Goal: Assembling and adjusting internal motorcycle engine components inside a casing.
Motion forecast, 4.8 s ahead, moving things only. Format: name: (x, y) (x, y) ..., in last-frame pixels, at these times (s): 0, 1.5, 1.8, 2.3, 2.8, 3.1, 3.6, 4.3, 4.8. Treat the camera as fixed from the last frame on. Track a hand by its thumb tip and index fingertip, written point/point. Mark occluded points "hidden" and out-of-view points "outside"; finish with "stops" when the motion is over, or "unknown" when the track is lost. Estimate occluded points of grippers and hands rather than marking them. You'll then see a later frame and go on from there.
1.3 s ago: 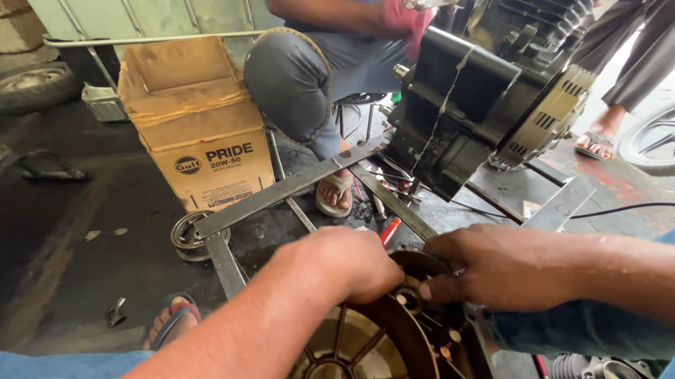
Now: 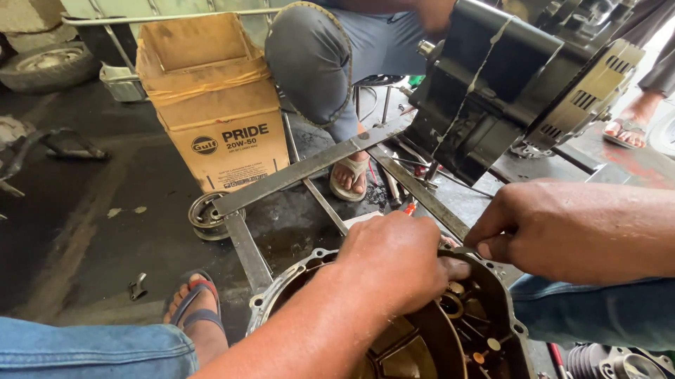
small thin metal scraper blade: (464, 251) hidden (465, 240) (460, 238) (460, 245) (453, 247) (454, 241) (445, 237) (464, 235)
left hand: (466, 275)/(422, 258) (442, 256)/(429, 256) (478, 262)/(426, 258) (454, 250)/(432, 254) (459, 261)/(436, 268) (466, 258)/(439, 270) (453, 255)/(443, 273) (443, 256)/(435, 260) (456, 238)/(436, 260)
right hand: (486, 255)/(491, 268) (486, 252)/(470, 253) (495, 249)/(488, 254) (496, 244)/(478, 246) (482, 250)/(468, 255) (462, 263)/(476, 266) (479, 245)/(476, 249) (464, 250)/(466, 240) (489, 233)/(493, 243)

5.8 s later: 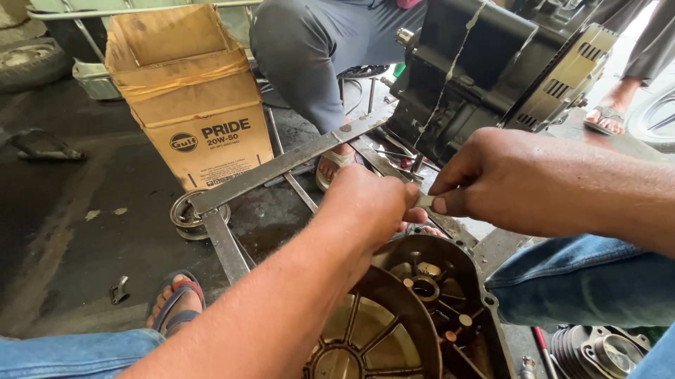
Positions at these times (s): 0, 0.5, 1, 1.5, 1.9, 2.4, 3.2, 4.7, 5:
small thin metal scraper blade: (424, 201) (437, 217) (449, 234) (440, 234) (429, 232) (436, 234) (432, 233) (418, 229) (416, 220)
left hand: (412, 195)/(410, 194) (355, 163)/(363, 171) (413, 244)/(397, 237) (449, 244)/(410, 248) (438, 243)/(411, 245) (444, 241)/(416, 238) (428, 238)/(419, 252) (409, 238)/(416, 243) (403, 238)/(409, 240)
right hand: (439, 208)/(441, 206) (451, 218)/(457, 225) (468, 233)/(482, 247) (465, 231)/(466, 239) (444, 238)/(454, 242) (459, 233)/(477, 249) (444, 235)/(457, 242) (439, 228)/(463, 227) (438, 232)/(454, 225)

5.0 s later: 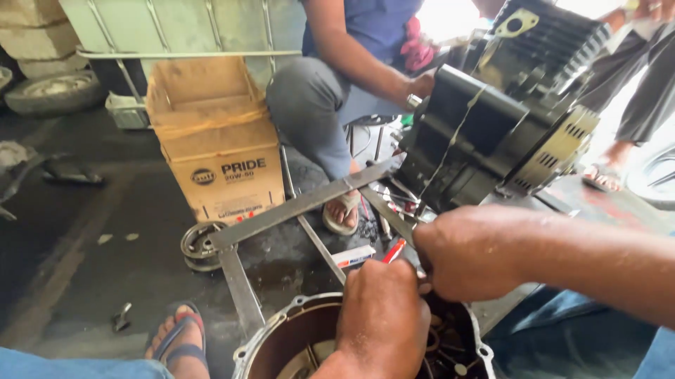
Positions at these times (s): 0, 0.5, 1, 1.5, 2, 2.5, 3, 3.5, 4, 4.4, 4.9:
small thin metal scraper blade: (421, 275) (421, 272) (436, 284) (437, 290) (436, 284) (435, 278) (430, 278) (426, 278) (422, 277) (412, 282) (422, 284)
left hand: (409, 291)/(414, 293) (405, 293)/(402, 291) (405, 272)/(391, 266) (406, 264)/(386, 264) (424, 277)/(400, 272) (415, 274)/(412, 270) (429, 274)/(424, 266) (425, 280)/(413, 273) (418, 286)/(410, 283) (414, 292)/(412, 282) (418, 293)/(403, 290)
right hand: (442, 288)/(458, 282) (438, 279)/(453, 279) (450, 289)/(473, 299) (452, 289)/(487, 295) (450, 287)/(460, 289) (451, 282)/(438, 274) (451, 280)/(452, 273) (462, 291)/(463, 277) (457, 291)/(459, 281) (450, 299)/(464, 293) (449, 295)/(463, 300)

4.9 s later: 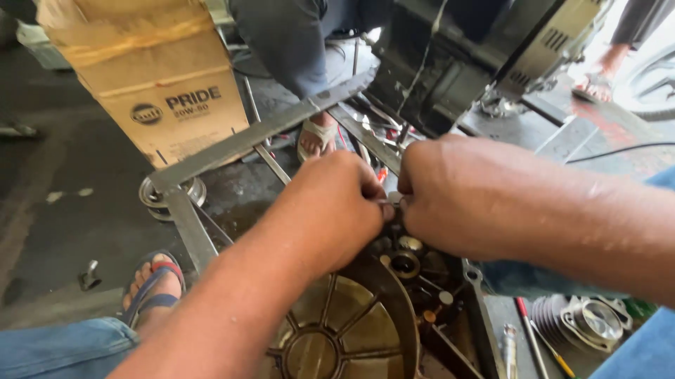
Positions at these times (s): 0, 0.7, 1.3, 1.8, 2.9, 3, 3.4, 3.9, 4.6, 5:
left hand: (388, 210)/(371, 209) (371, 210)/(382, 204) (377, 212)/(389, 202) (376, 208)/(376, 203) (385, 205)/(370, 203) (376, 217)/(377, 218) (373, 215)/(377, 217) (370, 214)/(378, 214) (368, 211)/(379, 214) (370, 215)/(374, 221)
right hand: (421, 207)/(437, 212) (399, 238)/(413, 229) (409, 224)/(425, 218) (432, 203)/(442, 198) (429, 209)/(442, 204) (420, 211)/(435, 206) stops

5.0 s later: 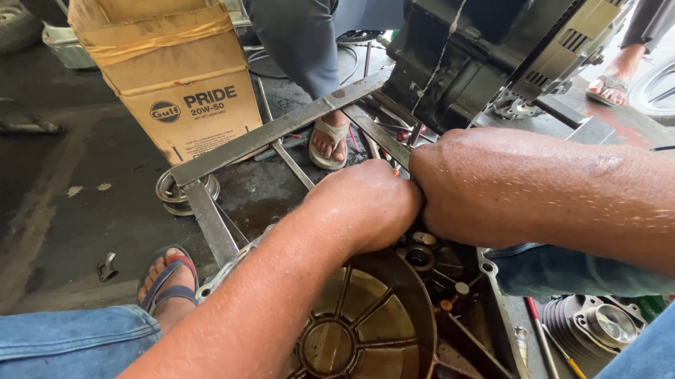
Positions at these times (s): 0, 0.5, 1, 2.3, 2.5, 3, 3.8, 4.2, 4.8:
left hand: (391, 213)/(393, 220) (396, 209)/(398, 213) (392, 212)/(392, 217) (393, 211)/(389, 211) (398, 208)/(385, 201) (397, 211)/(393, 217) (400, 201)/(389, 206) (405, 205)/(396, 212) (403, 203)/(394, 211)

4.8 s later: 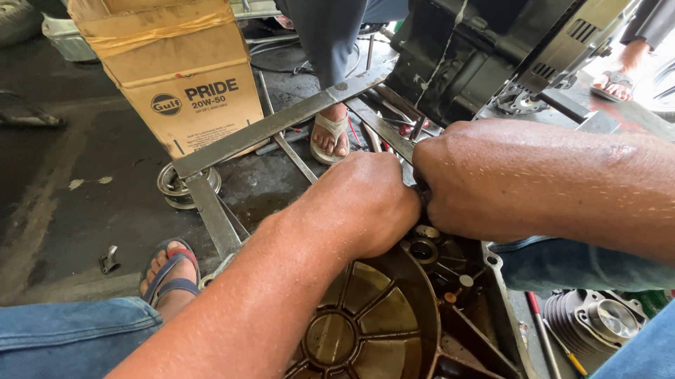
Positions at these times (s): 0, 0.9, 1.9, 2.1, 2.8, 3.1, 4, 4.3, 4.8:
left hand: (405, 193)/(396, 201) (409, 191)/(398, 193) (409, 195)/(395, 202) (410, 195)/(395, 200) (410, 197)/(400, 200) (410, 197)/(393, 204) (411, 197)/(402, 195) (419, 191)/(406, 190) (419, 195)/(406, 187)
right hand: (451, 204)/(466, 202) (451, 206)/(469, 199) (448, 210)/(466, 202) (454, 208)/(475, 207) (453, 209)/(473, 205) (452, 208)/(472, 202) (455, 207)/(475, 203) (462, 211)/(484, 209) (451, 204)/(472, 202)

